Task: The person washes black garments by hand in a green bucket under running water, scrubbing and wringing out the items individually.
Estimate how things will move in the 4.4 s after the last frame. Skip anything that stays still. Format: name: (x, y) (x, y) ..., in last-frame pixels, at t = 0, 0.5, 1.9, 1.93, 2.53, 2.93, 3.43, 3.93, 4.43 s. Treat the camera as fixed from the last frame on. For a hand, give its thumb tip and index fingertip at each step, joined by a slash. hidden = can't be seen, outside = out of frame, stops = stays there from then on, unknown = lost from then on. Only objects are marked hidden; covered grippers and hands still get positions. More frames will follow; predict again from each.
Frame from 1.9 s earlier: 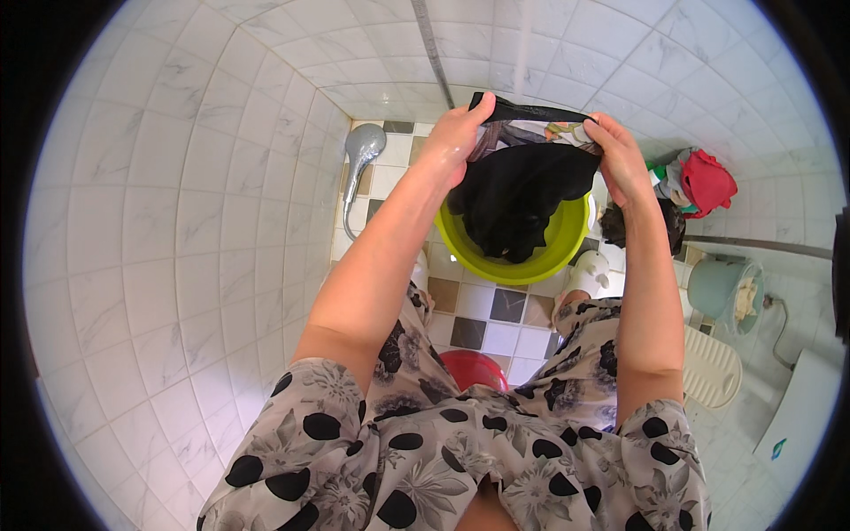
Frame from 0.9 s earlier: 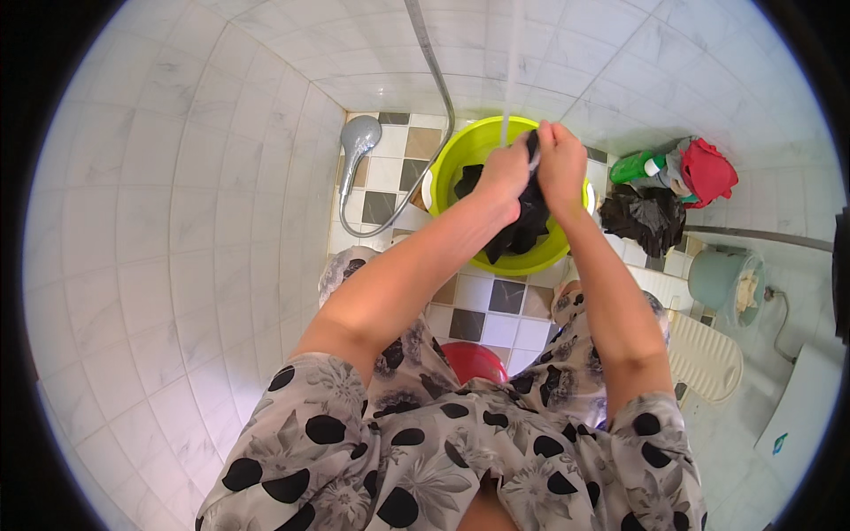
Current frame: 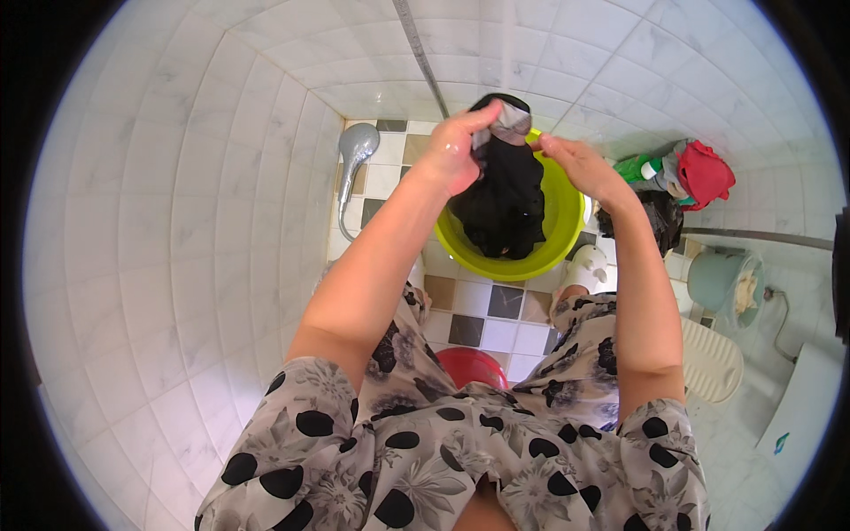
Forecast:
black garment with patterned lining: (502, 183) (494, 178) (488, 190) (491, 189) (493, 187) (502, 176) (494, 188) (498, 217) (489, 218)
left hand: (492, 103)/(513, 114) (452, 91)/(472, 95) (485, 133)/(495, 123) (480, 131)/(491, 121) (469, 119)/(484, 108) (467, 111)/(474, 110) (468, 124)/(479, 136) (502, 131)/(516, 165) (475, 182)/(471, 173)
right hand: (538, 138)/(529, 146) (554, 147)/(555, 156) (543, 129)/(538, 138) (543, 135)/(538, 140) (528, 148)/(525, 138) (575, 114)/(575, 109) (534, 128)/(525, 127) (510, 141)/(515, 141) (541, 184)/(540, 181)

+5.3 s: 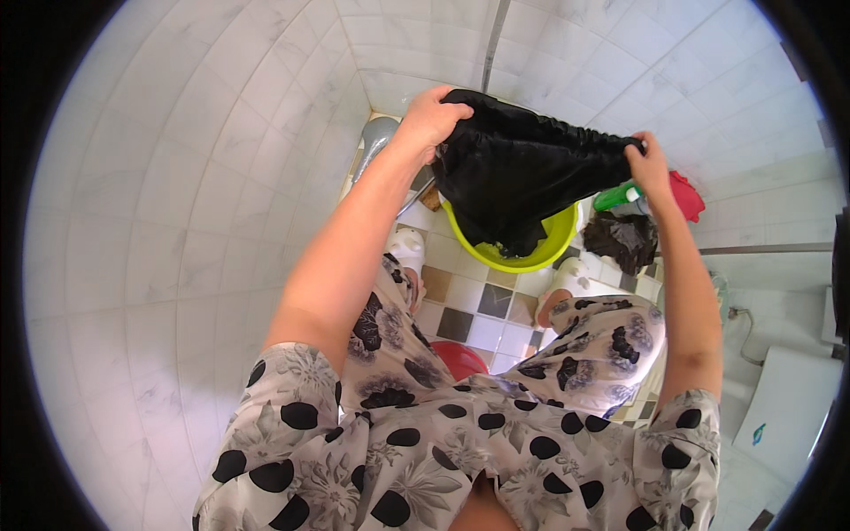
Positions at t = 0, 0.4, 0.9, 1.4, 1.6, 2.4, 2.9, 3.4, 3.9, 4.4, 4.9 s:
black garment with patterned lining: (518, 166) (546, 133) (514, 190) (527, 172) (536, 179) (534, 187) (519, 207) (544, 208) (536, 186) (525, 166) (547, 170)
left hand: (470, 109)/(470, 103) (475, 95)/(475, 89) (537, 146)/(534, 146) (516, 86)/(527, 105) (523, 117)/(525, 120) (515, 103)/(531, 130) (529, 146)/(540, 160) (549, 155)/(549, 167) (562, 138)/(557, 150) (512, 85)/(526, 101) (529, 102)/(530, 122)
right hand: (628, 145)/(632, 138) (670, 50)/(667, 41) (553, 143)/(550, 131) (580, 170)/(568, 169) (608, 168)/(604, 172) (585, 150)/(574, 155) (528, 150)/(531, 167) (566, 135)/(559, 152) (584, 119)/(562, 141) (564, 161)/(557, 168) (607, 131)/(602, 144)

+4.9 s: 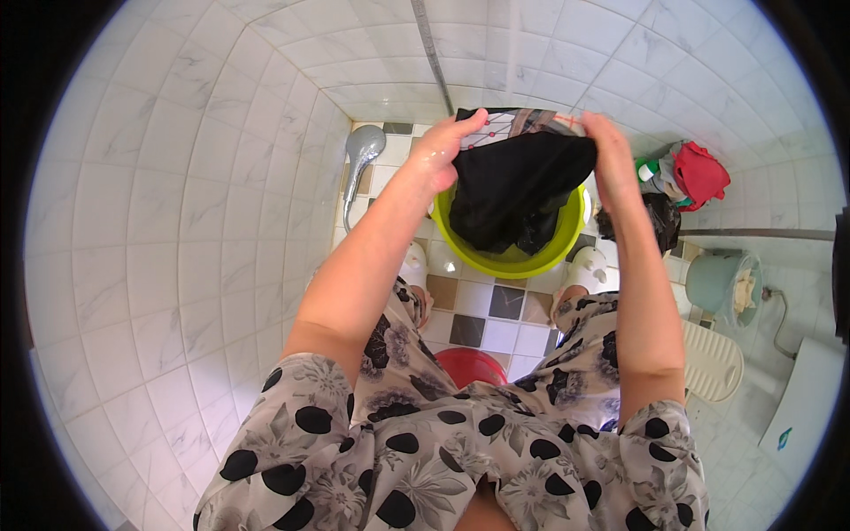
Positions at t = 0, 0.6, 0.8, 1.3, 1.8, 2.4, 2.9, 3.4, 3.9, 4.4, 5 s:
black garment with patterned lining: (517, 179) (531, 219) (497, 228) (503, 189) (502, 180) (509, 189) (509, 193) (501, 193) (556, 181) (508, 201) (530, 181)
left hand: (481, 104)/(493, 122) (540, 153)/(551, 170) (497, 142)/(515, 162) (502, 126)/(508, 128) (475, 125)/(478, 115) (504, 129)/(505, 130) (494, 123)/(503, 126) (496, 141)/(503, 124) (519, 196)/(531, 175) (522, 169)/(529, 150) (524, 203)/(516, 171)
right hand: (586, 119)/(582, 136) (525, 153)/(527, 177) (501, 144)/(511, 163) (532, 112)/(520, 131) (539, 129)/(546, 134) (536, 138)/(541, 132) (520, 152)/(527, 125) (542, 154)/(537, 141) (619, 132)/(610, 117) (556, 176)/(537, 134) (576, 149)/(569, 128)

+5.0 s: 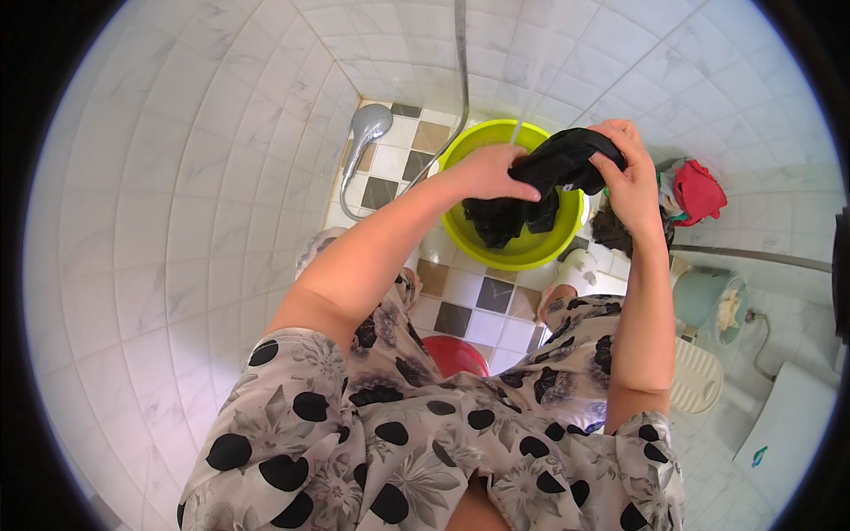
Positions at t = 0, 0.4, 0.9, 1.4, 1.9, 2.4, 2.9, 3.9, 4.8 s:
black garment with patterned lining: (545, 179) (568, 167) (525, 168) (521, 187) (518, 185) (530, 188) (510, 184) (517, 181) (526, 185)
left hand: (535, 199)/(528, 167) (533, 204)/(531, 165) (491, 114)/(487, 116) (522, 136)/(511, 133) (520, 133)/(504, 122) (538, 135)/(526, 130) (512, 126)/(500, 122) (519, 128)/(515, 125) (503, 138)/(496, 128)
right hand: (596, 155)/(592, 134) (641, 142)/(642, 118) (606, 156)/(613, 136) (537, 139)/(551, 128) (527, 127)/(540, 120) (538, 130)/(546, 122) (516, 122)/(521, 116) (521, 126)/(531, 120) (587, 159)/(590, 146)

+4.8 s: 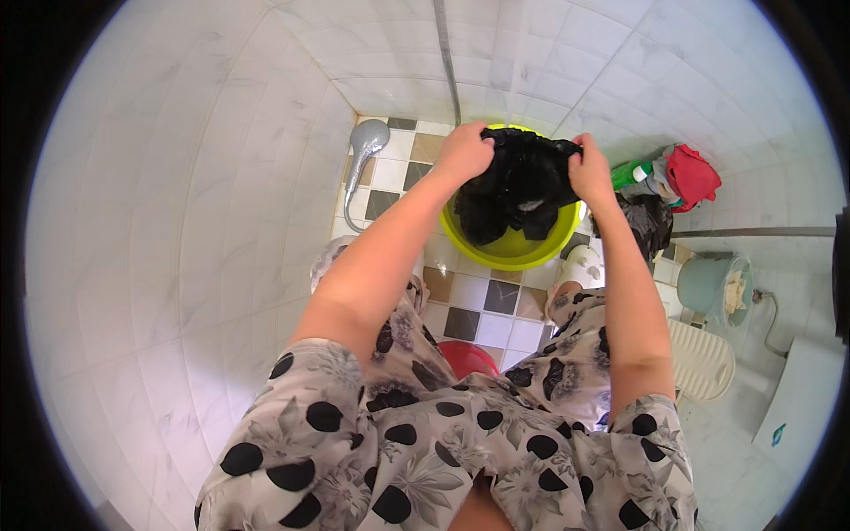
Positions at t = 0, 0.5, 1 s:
black garment with patterned lining: (517, 182) (528, 130) (529, 146)
left hand: (490, 139)/(484, 130) outside outside
right hand: (573, 151)/(574, 139) outside unknown

